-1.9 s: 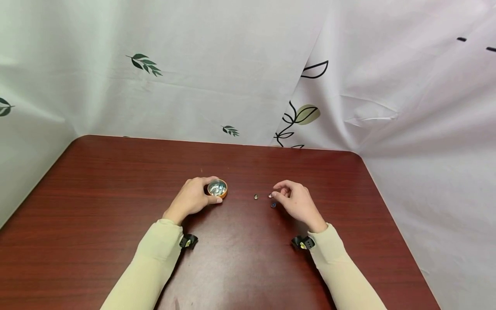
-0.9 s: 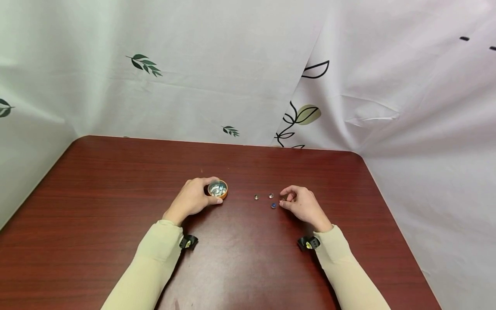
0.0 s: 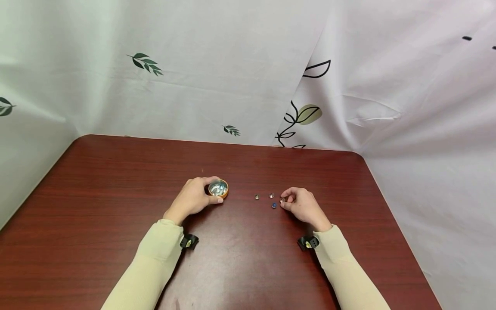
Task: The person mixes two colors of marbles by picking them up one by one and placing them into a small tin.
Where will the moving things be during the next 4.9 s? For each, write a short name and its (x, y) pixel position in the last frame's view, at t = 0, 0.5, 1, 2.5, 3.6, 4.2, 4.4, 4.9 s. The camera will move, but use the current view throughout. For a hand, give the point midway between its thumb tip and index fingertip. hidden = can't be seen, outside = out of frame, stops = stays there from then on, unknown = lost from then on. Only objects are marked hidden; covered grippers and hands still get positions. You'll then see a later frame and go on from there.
small silver bead: (283, 200) (283, 200) (282, 200) (276, 193) (260, 189) (250, 189) (247, 189) (238, 189)
right hand: (279, 203) (278, 203) (279, 203) (272, 196) (256, 194) (245, 193) (241, 193) (232, 192)

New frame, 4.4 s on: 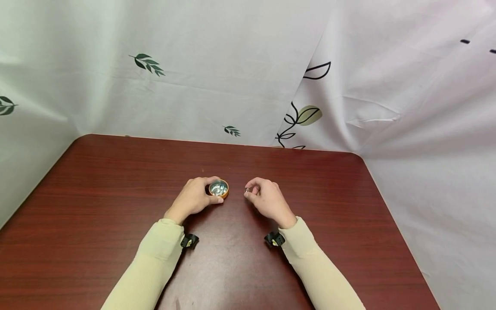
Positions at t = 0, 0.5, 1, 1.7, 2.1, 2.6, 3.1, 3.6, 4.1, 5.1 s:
small silver bead: (247, 189) (239, 190) (233, 189) (226, 189) (224, 189) (222, 189) (222, 188) (222, 189) hidden hidden
right hand: (242, 193) (233, 192) (226, 192) (221, 192) (218, 190) (215, 190) (215, 190) (215, 190) (217, 190) (233, 190)

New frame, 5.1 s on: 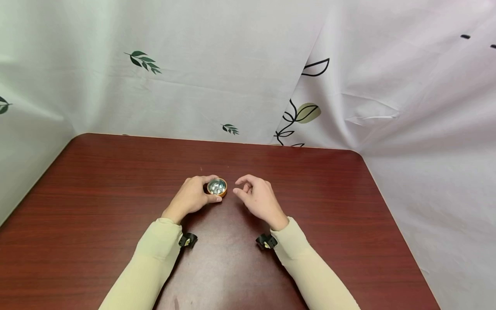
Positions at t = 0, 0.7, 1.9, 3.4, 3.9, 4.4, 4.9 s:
right hand: (231, 188) (243, 190) (265, 194) (269, 207) stops

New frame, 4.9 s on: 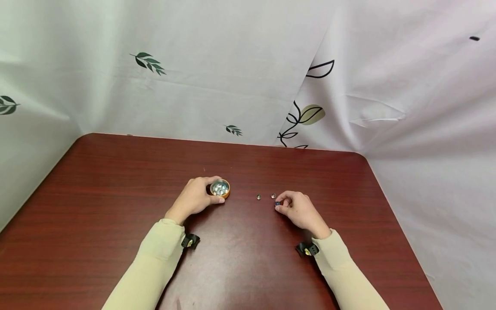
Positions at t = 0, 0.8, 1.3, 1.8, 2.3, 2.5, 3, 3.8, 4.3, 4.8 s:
small dark blue bead: (278, 203) (274, 199) (269, 195) (261, 192) (252, 191) (248, 190) (240, 190) (230, 189) (226, 189) (224, 189)
right hand: (273, 207) (269, 203) (264, 199) (256, 196) (247, 195) (242, 195) (233, 193) (223, 193) (219, 192) (217, 192)

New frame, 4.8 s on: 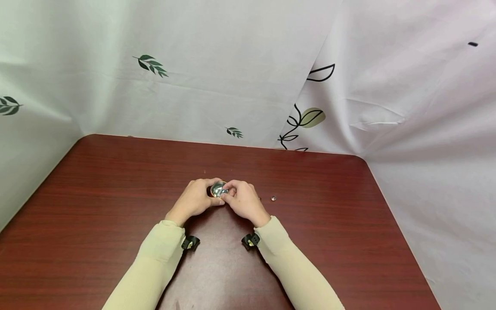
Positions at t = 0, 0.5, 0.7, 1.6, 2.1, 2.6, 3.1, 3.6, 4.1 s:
right hand: (217, 194) (217, 194) (219, 195) (228, 194) (237, 195) (248, 195) (257, 196) (264, 197) (269, 199)

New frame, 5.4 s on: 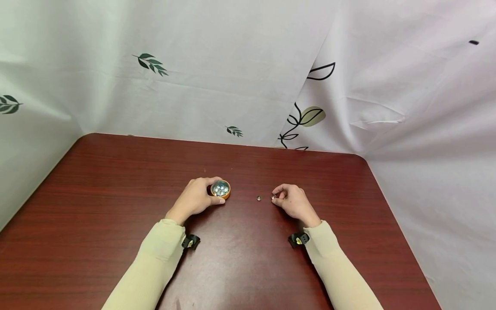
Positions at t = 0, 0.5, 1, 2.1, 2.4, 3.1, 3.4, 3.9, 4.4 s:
small silver bead: (274, 196) (273, 196) (273, 196) (271, 192) (268, 190) (257, 188) (253, 187) (244, 187) (237, 188)
right hand: (270, 199) (270, 199) (270, 199) (267, 196) (263, 194) (252, 191) (248, 190) (239, 191) (232, 190)

